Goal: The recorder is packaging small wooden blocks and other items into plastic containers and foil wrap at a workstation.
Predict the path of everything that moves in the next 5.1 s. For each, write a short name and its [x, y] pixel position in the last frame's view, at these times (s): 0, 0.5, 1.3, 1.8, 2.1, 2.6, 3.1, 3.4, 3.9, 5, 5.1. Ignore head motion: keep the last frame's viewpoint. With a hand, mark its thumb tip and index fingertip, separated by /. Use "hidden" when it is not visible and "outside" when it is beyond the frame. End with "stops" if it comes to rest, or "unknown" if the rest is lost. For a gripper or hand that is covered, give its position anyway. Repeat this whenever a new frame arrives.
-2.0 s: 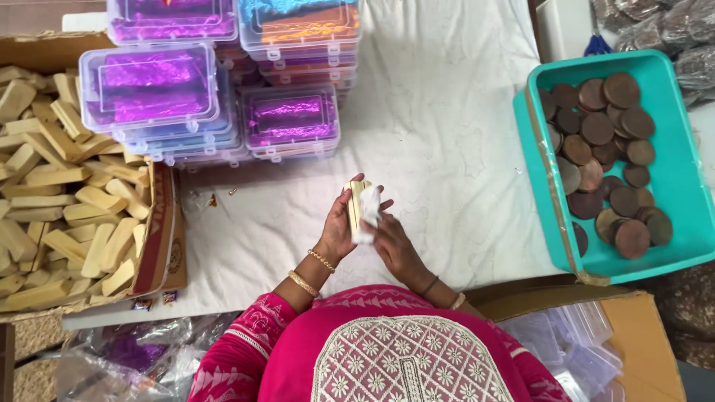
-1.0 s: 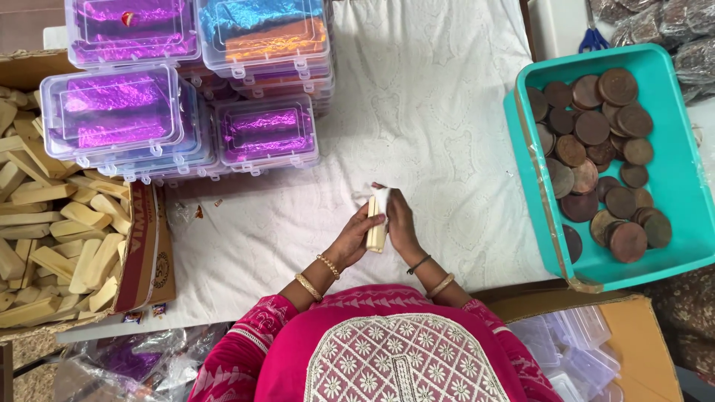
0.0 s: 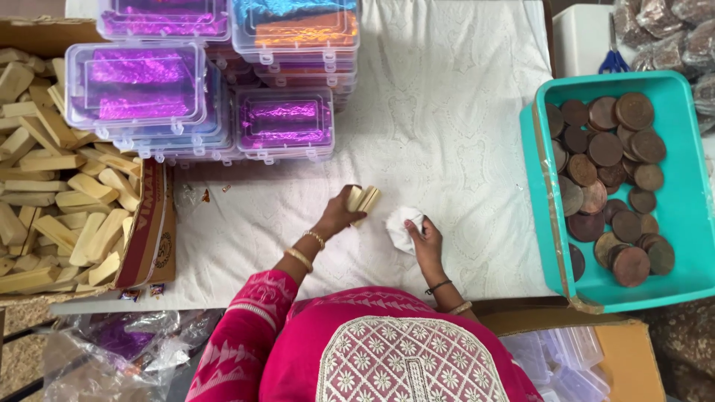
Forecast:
white wiping cloth: [403, 228] [411, 247] [413, 243] [410, 243] [409, 244] [411, 242] [411, 239] [414, 241] [417, 236] [410, 222] [406, 221]
pale wooden block: [357, 199] [355, 186] [341, 187] [338, 190] [331, 190] [310, 190] [310, 190] [313, 185] [314, 181] [313, 170] [313, 170]
pale wooden block: [369, 201] [363, 197] [362, 195] [356, 208] [356, 208] [356, 205] [333, 181] [329, 184] [326, 180] [317, 175] [317, 175]
left hand: [366, 216]/[356, 187] [360, 196]/[356, 170] [353, 218]/[352, 195] [344, 205]/[339, 181] [336, 200]/[332, 185] [352, 221]/[346, 200] [321, 199]/[319, 185] [320, 204]/[311, 180] [318, 202]/[304, 176] [230, 331]/[223, 327] [209, 342]/[201, 338]
right hand: [407, 221]/[407, 219] [411, 246]/[412, 244] [413, 242]/[420, 245] [411, 243]/[418, 243] [410, 243]/[419, 241] [410, 242]/[419, 239] [410, 240]/[418, 239] [410, 240]/[419, 238] [413, 238]/[423, 232] [407, 222]/[417, 218] [404, 221]/[414, 218]

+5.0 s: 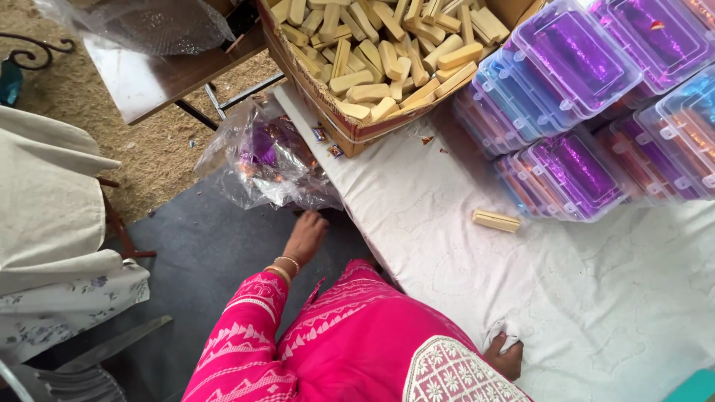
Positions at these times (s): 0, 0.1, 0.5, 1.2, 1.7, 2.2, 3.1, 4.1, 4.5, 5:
white wiping cloth: [503, 334] [503, 331] [500, 333] [480, 333] [464, 305] [457, 283] [467, 288] [484, 311] [465, 244] [412, 198]
orange and silver foil sheet: hidden hidden hidden hidden hidden [314, 148] [461, 250] [465, 244] [475, 254] [449, 247]
left hand: [326, 230]/[327, 223] [309, 219]/[310, 211] [269, 180]/[267, 167] [287, 180]/[276, 174] [250, 162]/[246, 157] [308, 187]/[320, 168] [435, 259]/[443, 243] [457, 271]/[466, 245] [457, 260]/[460, 227] [407, 201]/[415, 187]
right hand: [502, 332]/[510, 339] [503, 330]/[509, 337] [498, 331]/[505, 338] [473, 328]/[481, 330] [466, 302]/[476, 297] [468, 279]/[463, 277] [470, 269]/[470, 264] [503, 293]/[491, 289] [477, 261]/[485, 247] [450, 267]/[461, 250]

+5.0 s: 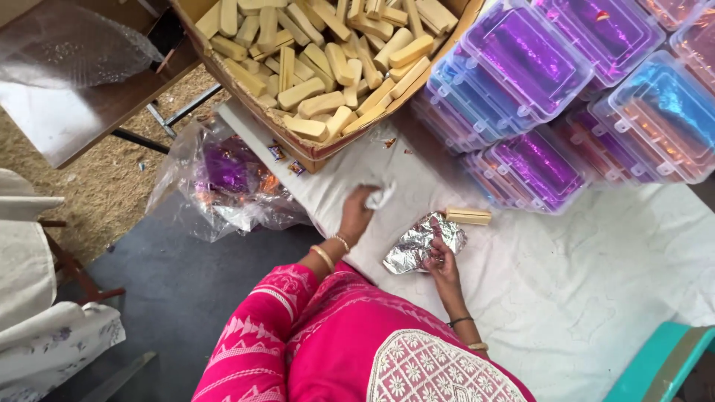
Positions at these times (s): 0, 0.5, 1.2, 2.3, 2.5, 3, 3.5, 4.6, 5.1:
white wiping cloth: [379, 198] [394, 141] stops
pale wooden block: [468, 213] [468, 213] [457, 222] [483, 293] [471, 260] [468, 256] [462, 256] [457, 254] [455, 256]
pale wooden block: [468, 220] [468, 220] [458, 229] [477, 291] [466, 262] [465, 261] [458, 260] [452, 260] [452, 261]
orange and silver foil sheet: [422, 242] [426, 241] [432, 248] [482, 262] [475, 266] [474, 265] [474, 265] [468, 268] [476, 271]
left hand: [374, 203]/[380, 188] [407, 202]/[417, 195] [406, 256]/[430, 248] [450, 276]/[470, 265] [446, 274]/[458, 249] [400, 239]/[408, 214] [464, 259]/[487, 249] [463, 259]/[481, 248] [462, 259]/[480, 252]
right hand: [427, 261]/[435, 241] [418, 266]/[422, 249] [476, 243]/[487, 220] [488, 298]/[504, 295] [485, 274]/[503, 264] [490, 275]/[509, 259] [484, 270]/[493, 265] [477, 288]/[486, 286] [498, 284]/[505, 276]

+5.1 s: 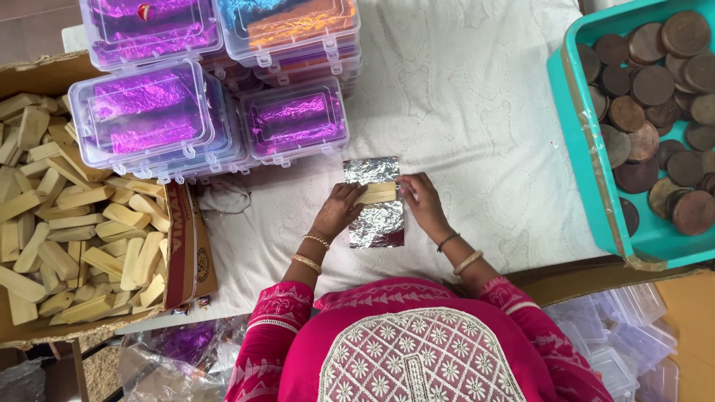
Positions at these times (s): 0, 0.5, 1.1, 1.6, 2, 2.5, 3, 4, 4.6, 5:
orange and silver foil sheet: [374, 204] [375, 205] [375, 217] [373, 218] [372, 217] [371, 216] [370, 215] [372, 217] stops
left hand: [362, 204]/[365, 185] [362, 209]/[363, 192] [363, 209]/[362, 192] [363, 206]/[356, 175] [359, 208]/[355, 202] [365, 208]/[362, 188] [362, 212]/[363, 190] [358, 213]/[366, 191] [363, 222]/[367, 194] [360, 223]/[369, 201]
right hand: [400, 190]/[397, 179] [381, 171]/[379, 156] [387, 204]/[382, 197] [389, 206]/[379, 198] [391, 204]/[384, 200] [388, 205]/[384, 202] [383, 209]/[377, 191] [385, 211]/[382, 199] [380, 213]/[385, 204] [381, 220]/[387, 214]

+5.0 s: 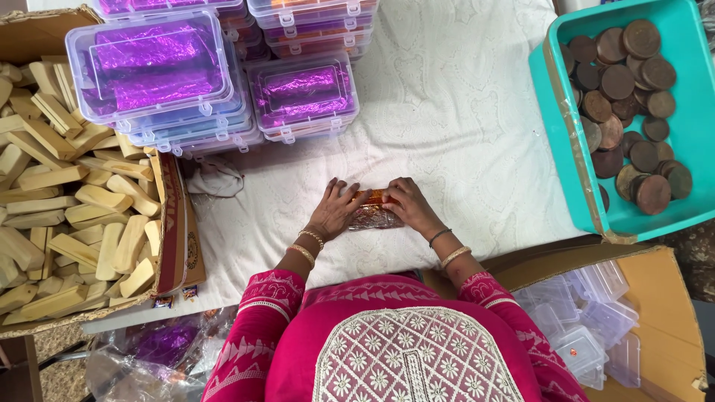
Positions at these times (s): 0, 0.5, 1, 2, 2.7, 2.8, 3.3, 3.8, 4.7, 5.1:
orange and silver foil sheet: [374, 209] [374, 208] [374, 211] [379, 212] [389, 193] [410, 168] [456, 98] [452, 109] [452, 131] [452, 131]
left hand: [359, 212]/[369, 190] [357, 221]/[371, 202] [365, 235]/[370, 219] [351, 215]/[368, 207] [361, 218]/[364, 196] [354, 213]/[354, 193] [319, 225]/[323, 212] [317, 224]/[320, 208] [279, 187]/[252, 165] [266, 214]/[236, 200]
right hand: [381, 208]/[387, 202] [385, 209]/[390, 203] [386, 219]/[381, 201] [383, 217]/[378, 200] [399, 207]/[395, 187] [416, 180]/[418, 158] [469, 112]/[474, 99] [457, 122]/[467, 105] [428, 202]/[429, 195] [448, 226]/[447, 221]

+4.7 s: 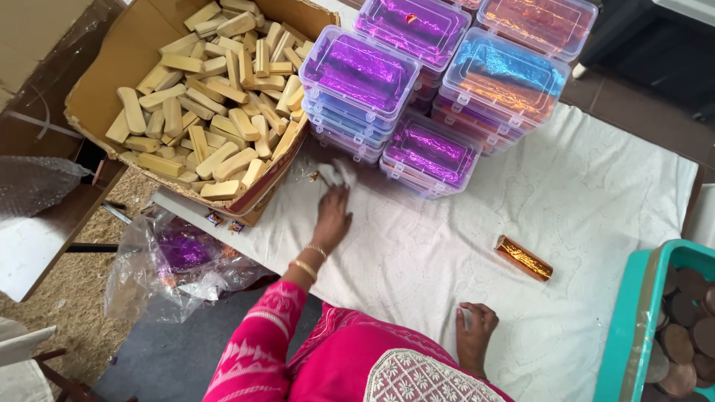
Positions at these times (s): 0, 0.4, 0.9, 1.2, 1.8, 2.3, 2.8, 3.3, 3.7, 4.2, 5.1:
white wiping cloth: [336, 174] [336, 174] [336, 174] [336, 174] [348, 261] [336, 289] [342, 287] [349, 287] [352, 284] [389, 287] [485, 296]
pale wooden block: hidden hidden hidden hidden hidden hidden hidden hidden hidden [210, 122] [436, 267]
pale wooden block: hidden hidden hidden hidden hidden hidden hidden hidden hidden [217, 147] [425, 292]
left hand: [349, 215]/[343, 186] [321, 228]/[310, 202] [337, 255]/[346, 244] [334, 248]/[345, 233] [362, 301]/[372, 272] [209, 225]/[215, 221] [214, 171]/[215, 155] [222, 187]/[218, 169] [260, 157]/[240, 129] [213, 150]/[218, 134] [418, 284]/[432, 282]
right hand: [458, 312]/[462, 306] [463, 345]/[465, 340] outside outside [408, 265]/[407, 258] [380, 287]/[390, 271] [377, 299]/[386, 275] [377, 299]/[388, 277] [378, 297]/[389, 274] [383, 338]/[388, 319] [461, 288]/[461, 277]

